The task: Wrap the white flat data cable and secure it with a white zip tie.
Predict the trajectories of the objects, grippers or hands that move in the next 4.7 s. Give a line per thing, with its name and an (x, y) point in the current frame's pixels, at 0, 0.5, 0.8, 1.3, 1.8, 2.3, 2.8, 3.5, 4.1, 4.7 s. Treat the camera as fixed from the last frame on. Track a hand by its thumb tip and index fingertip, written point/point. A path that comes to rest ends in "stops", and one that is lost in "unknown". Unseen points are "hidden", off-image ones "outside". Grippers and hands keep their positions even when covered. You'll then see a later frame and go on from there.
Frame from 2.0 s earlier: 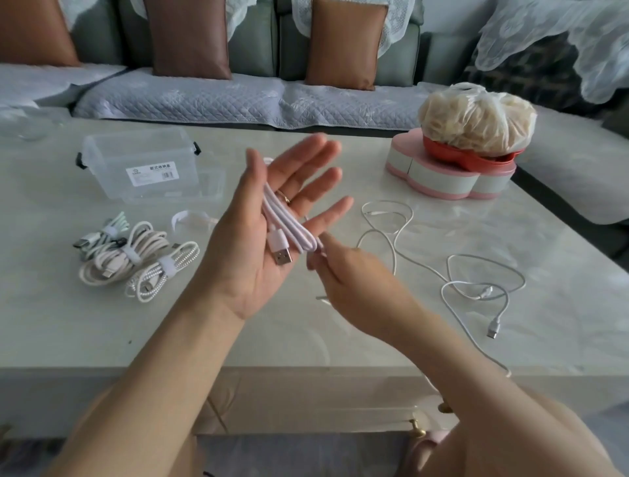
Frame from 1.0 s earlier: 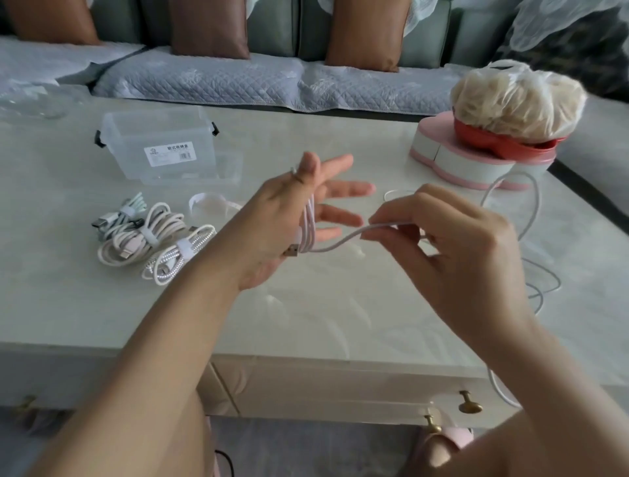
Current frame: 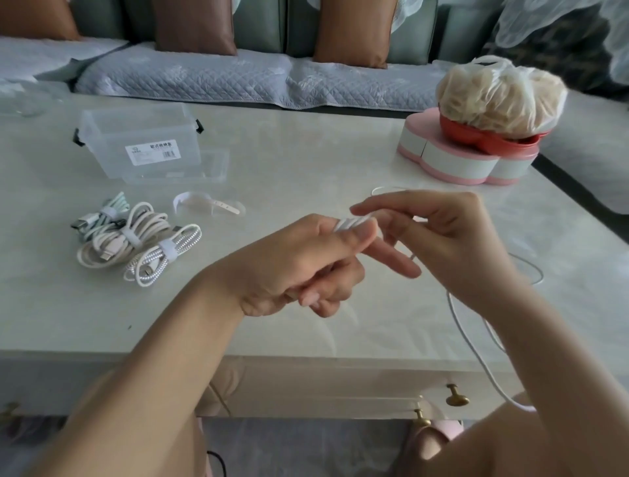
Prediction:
white flat data cable: (349, 226) (317, 233) (287, 202) (272, 193) (318, 227) (345, 271) (345, 255) (288, 207) (316, 191) (354, 237)
left hand: (378, 229)/(411, 280) (311, 159)/(360, 143) (263, 140)/(301, 113) (230, 117)/(305, 117) (318, 160)/(361, 239) (391, 218)/(431, 286) (357, 183)/(423, 218) (259, 121)/(303, 151) (348, 209)/(332, 239) (391, 231)/(410, 304)
right hand: (373, 213)/(356, 209) (332, 258)/(336, 257) (324, 275)/(315, 275) (343, 256)/(325, 244) (370, 211)/(348, 199) (391, 200)/(384, 188) (371, 209)/(359, 233) (332, 270)/(324, 271) (359, 236)/(315, 237) (371, 221)/(380, 211)

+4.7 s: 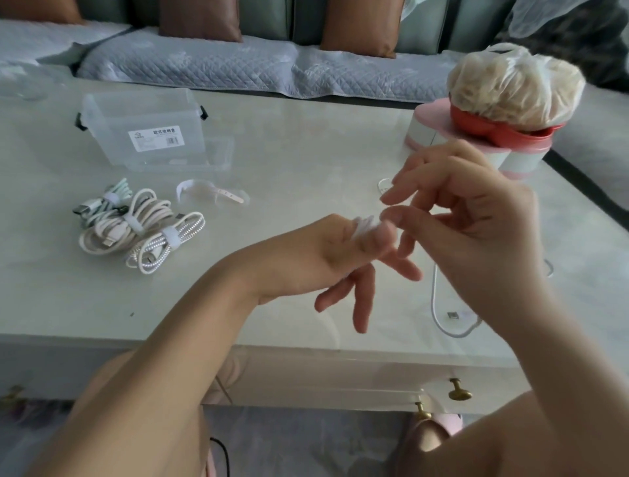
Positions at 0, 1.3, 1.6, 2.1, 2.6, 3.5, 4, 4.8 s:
white flat data cable: (364, 226) (321, 206) (296, 201) (297, 192) (329, 186) (389, 246) (341, 196) (269, 182)
left hand: (403, 219)/(419, 296) (267, 100)/(355, 152) (276, 117)/(326, 104) (272, 114)/(340, 124) (377, 184)/(355, 230) (439, 282)/(422, 328) (326, 138)/(328, 196) (233, 102)/(296, 113)
right hand: (382, 210)/(393, 199) (359, 237)/(354, 232) (348, 250)/(352, 243) (346, 259)/(346, 256) (379, 201)/(392, 202) (445, 157)/(456, 144) (373, 188)/(365, 196) (318, 236)/(311, 232)

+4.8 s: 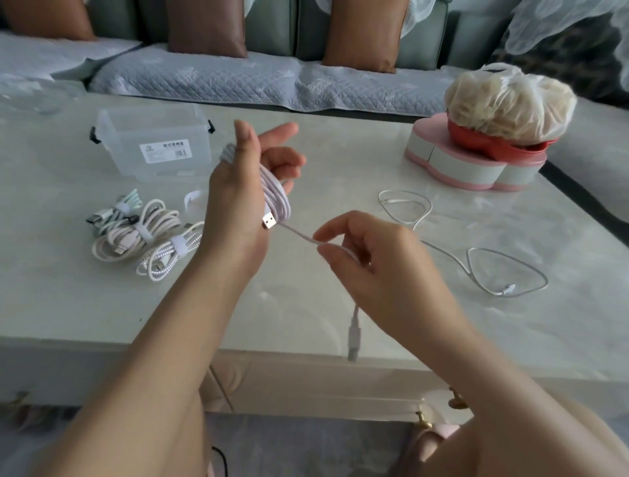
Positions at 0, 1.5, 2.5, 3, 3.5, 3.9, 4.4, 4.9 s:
white flat data cable: (274, 195) (352, 256) (321, 254) (341, 228) (348, 228) (357, 229) (366, 242) (360, 250)
left hand: (242, 121)/(300, 131) (381, 240)/(334, 288) (348, 201)/(326, 234) (365, 284)/(325, 224) (380, 271)/(336, 238) (363, 256)/(343, 247) (361, 242)/(355, 253) (397, 275)/(357, 283)
right hand: (320, 246)/(313, 242) (367, 239)/(338, 241) (338, 229)/(359, 241) (354, 226)/(360, 239) (348, 233)/(358, 246) (343, 236)/(361, 241) (369, 190)/(376, 205) (360, 199)/(367, 231)

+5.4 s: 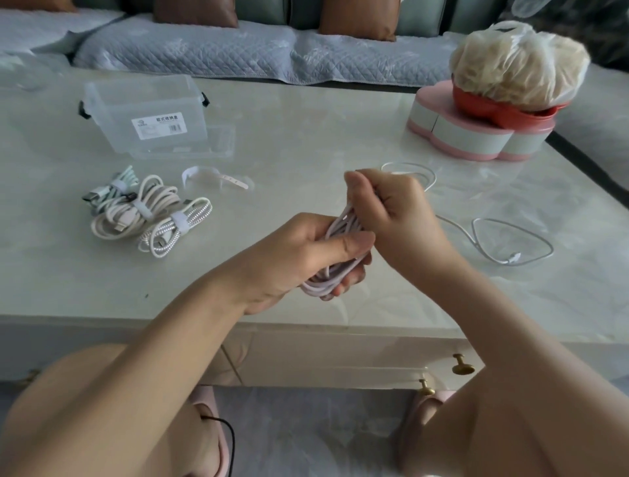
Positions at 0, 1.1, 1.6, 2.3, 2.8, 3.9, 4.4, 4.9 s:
white flat data cable: (337, 254) (341, 270) (321, 300) (194, 197) (117, 180) (287, 162) (329, 215) (322, 193)
white hook-and-loop cable tie: (199, 173) (199, 173) (199, 173) (199, 173) (207, 149) (315, 140) (306, 224) (313, 195)
short white cable tie strip: (235, 181) (235, 181) (235, 181) (241, 179) (244, 178) hidden (315, 198) (315, 198)
left hand: (382, 241)/(362, 267) (357, 230)/(383, 276) (343, 263)/(353, 295) (208, 182)/(210, 211) (128, 164)/(138, 191) (297, 169)/(308, 190) (321, 233)/(335, 240) (323, 203)/(317, 186)
right hand: (347, 171)/(368, 207) (342, 204)/(365, 228) (320, 199)/(345, 234) (234, 154)/(223, 163) (214, 153)/(216, 158) (332, 148)/(344, 153) (325, 231)/(309, 217) (333, 202)/(328, 212)

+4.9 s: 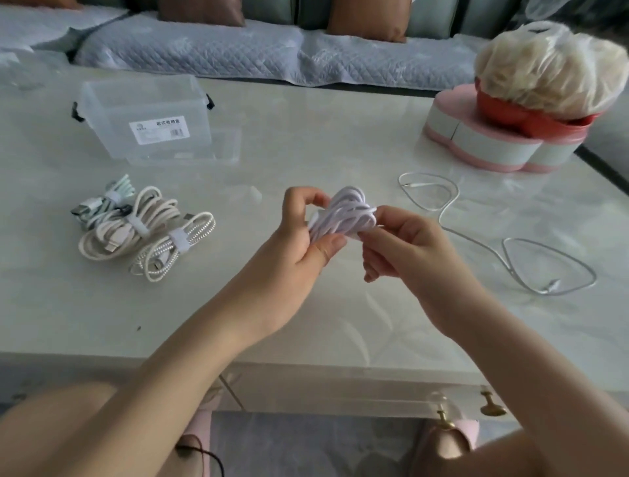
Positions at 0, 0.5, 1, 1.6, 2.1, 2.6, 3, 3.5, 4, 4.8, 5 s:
white flat data cable: (342, 216) (341, 228) (345, 274) (359, 259) (368, 251) (359, 246) (357, 253) (366, 249) (367, 257) (359, 242) (361, 234)
white hook-and-loop cable tie: (332, 218) (313, 217) (354, 259) (360, 236) (364, 232) (371, 235) (378, 234) (385, 228) (384, 234) (388, 221) (395, 218)
left hand: (345, 230)/(337, 208) (342, 225)/(330, 230) (379, 252)/(359, 278) (363, 237)/(373, 249) (361, 219)/(350, 241) (365, 224)/(358, 235) (374, 273)/(367, 237) (373, 256)/(375, 234) (385, 269)/(378, 248) (381, 251)/(363, 235) (380, 239)/(367, 224)
right hand: (354, 225)/(348, 238) (362, 266)/(363, 242) (360, 258)/(354, 262) (373, 239)/(374, 240) (375, 231)/(374, 235) (376, 225)/(380, 232) (374, 229)/(378, 239) (383, 220)/(382, 223) (374, 226)/(385, 235) (380, 207)/(387, 214) (392, 200)/(404, 200)

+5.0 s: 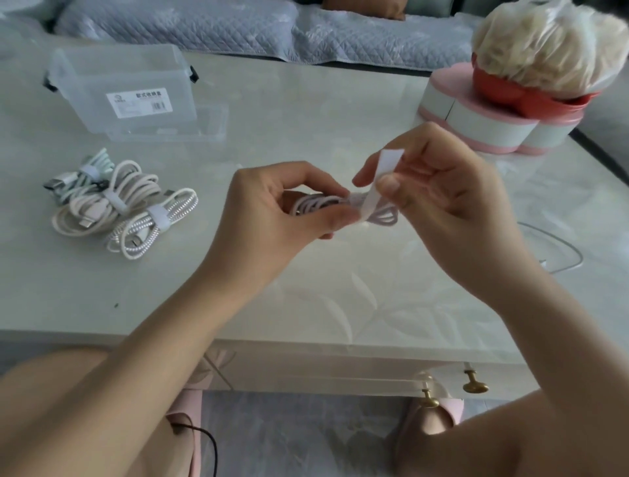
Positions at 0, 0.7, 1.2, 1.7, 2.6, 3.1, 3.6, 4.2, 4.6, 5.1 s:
white flat data cable: (344, 208) (357, 214) (363, 229) (352, 230) (359, 240) (356, 247) (349, 228) (367, 217) (368, 208) (371, 197)
white hook-and-loop cable tie: (377, 187) (382, 186) (382, 201) (364, 202) (380, 215) (369, 223) (355, 208) (362, 200) (350, 197) (355, 198)
left hand: (364, 213)/(351, 198) (369, 219)/(359, 208) (362, 229)/(367, 217) (356, 228)/(358, 215) (370, 246)/(367, 227) (367, 254)/(362, 240) (337, 229)/(326, 233) (354, 226)/(340, 226) (362, 205)/(359, 195) (366, 187)/(359, 189)
right hand: (376, 171)/(387, 169) (383, 163)/(396, 181) (374, 222)/(373, 213) (353, 221)/(358, 220) (373, 229)/(368, 234) (359, 238)/(378, 239) (346, 221)/(366, 224) (356, 218)/(372, 192) (348, 212)/(374, 182) (368, 203)/(378, 146)

